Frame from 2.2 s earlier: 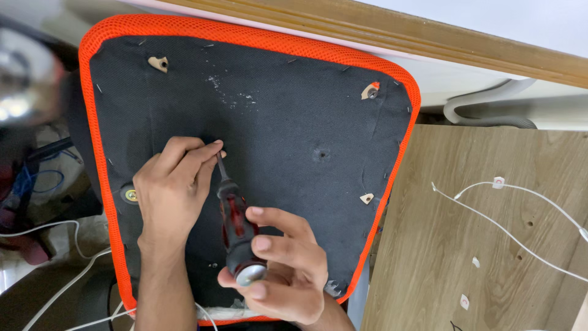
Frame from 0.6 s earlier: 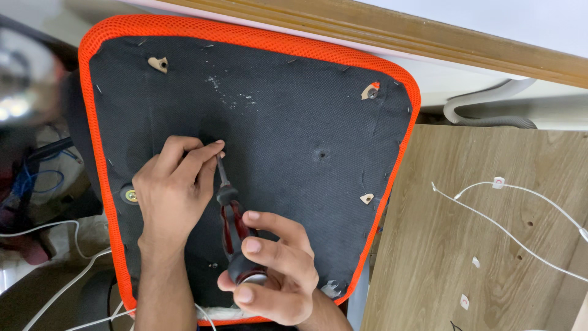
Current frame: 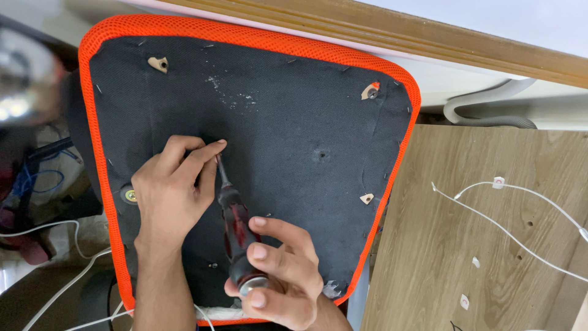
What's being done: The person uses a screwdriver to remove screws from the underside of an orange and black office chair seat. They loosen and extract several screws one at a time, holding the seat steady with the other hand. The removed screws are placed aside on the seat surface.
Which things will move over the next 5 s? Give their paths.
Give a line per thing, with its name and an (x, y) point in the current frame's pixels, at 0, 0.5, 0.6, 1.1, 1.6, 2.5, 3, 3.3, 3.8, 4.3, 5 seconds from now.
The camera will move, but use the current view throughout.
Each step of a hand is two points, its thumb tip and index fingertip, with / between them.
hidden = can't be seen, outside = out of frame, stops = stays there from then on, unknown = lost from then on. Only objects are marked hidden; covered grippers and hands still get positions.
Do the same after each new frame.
red and black screwdriver: (236, 227) (225, 230) (224, 230) (232, 226) (234, 224) (326, 190) (308, 186) (309, 186) (309, 186) (309, 186) (343, 179)
right hand: (221, 285)/(248, 291) (201, 296)/(229, 301) (211, 292)/(230, 295) (224, 290)/(243, 288) (206, 272)/(243, 282) (348, 174)/(366, 157) (302, 175)/(321, 157) (302, 174)/(327, 158) (301, 174)/(327, 159) (301, 174)/(322, 158) (343, 167)/(362, 156)

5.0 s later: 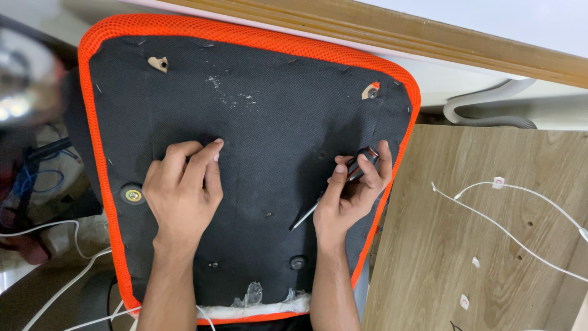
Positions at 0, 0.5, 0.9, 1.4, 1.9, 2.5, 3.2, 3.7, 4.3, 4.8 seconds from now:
red and black screwdriver: (344, 179) (344, 179) (345, 179) (317, 187) (304, 184) stops
left hand: (212, 153)/(217, 142) (216, 155)/(218, 142) (225, 152)/(214, 142) (221, 150)/(213, 142) stops
right hand: (343, 167)/(362, 157) (343, 166)/(360, 157) (343, 167)/(359, 156) (311, 168)/(320, 156) (294, 169)/(296, 155) stops

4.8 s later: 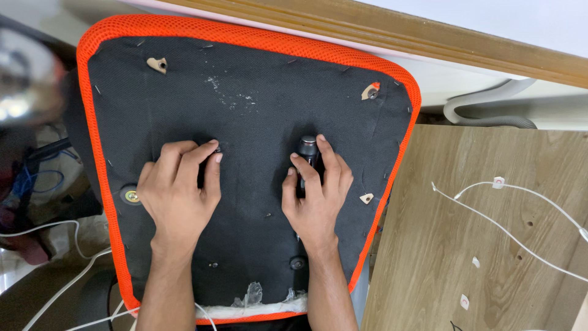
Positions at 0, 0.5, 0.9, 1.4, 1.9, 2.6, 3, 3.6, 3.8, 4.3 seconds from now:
red and black screwdriver: (303, 184) (303, 184) (303, 184) (303, 184) (303, 184) (303, 184) (303, 184) (320, 173) (340, 173) (354, 177)
right hand: (294, 170)/(295, 157) (293, 171)/(295, 156) (293, 170)/(295, 157) (293, 171)/(295, 156) (293, 171)/(296, 156) (291, 170)/(295, 156) (292, 170)/(296, 155) (308, 166)/(352, 146) (336, 167)/(386, 158) (353, 168)/(401, 163)

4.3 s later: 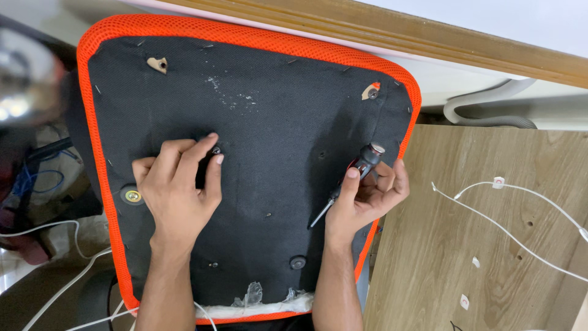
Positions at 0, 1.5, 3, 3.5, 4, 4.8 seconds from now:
right hand: (353, 168)/(401, 162) (347, 167)/(386, 159) stops

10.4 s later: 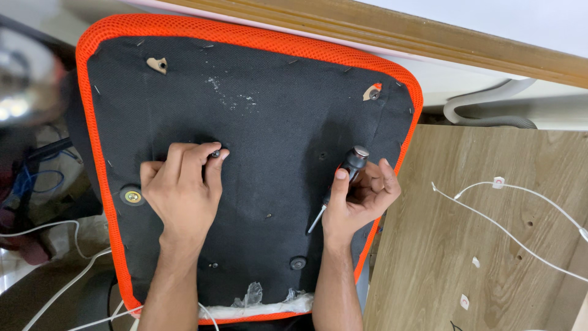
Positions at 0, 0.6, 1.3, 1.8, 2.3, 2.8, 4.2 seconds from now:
red and black screwdriver: (344, 180) (344, 179) (344, 179) (348, 187) (337, 191) (278, 186) (301, 193)
black screw: (216, 154) (216, 151) (216, 148) (170, 192) (209, 168) (230, 167) (267, 176)
black screw: hidden hidden hidden hidden (229, 171) (247, 173) (280, 177)
left hand: (224, 149)/(214, 148) (232, 142)/(211, 146) (226, 146)/(209, 149) (150, 186)/(178, 192) (179, 163)/(209, 141) (187, 173)/(231, 131) (269, 181)/(284, 164)
right hand: (342, 170)/(384, 162) (342, 169)/(386, 163) (342, 169)/(385, 162) (353, 181)/(398, 178) (342, 190)/(390, 184) (271, 195)/(299, 170) (274, 191)/(305, 167)

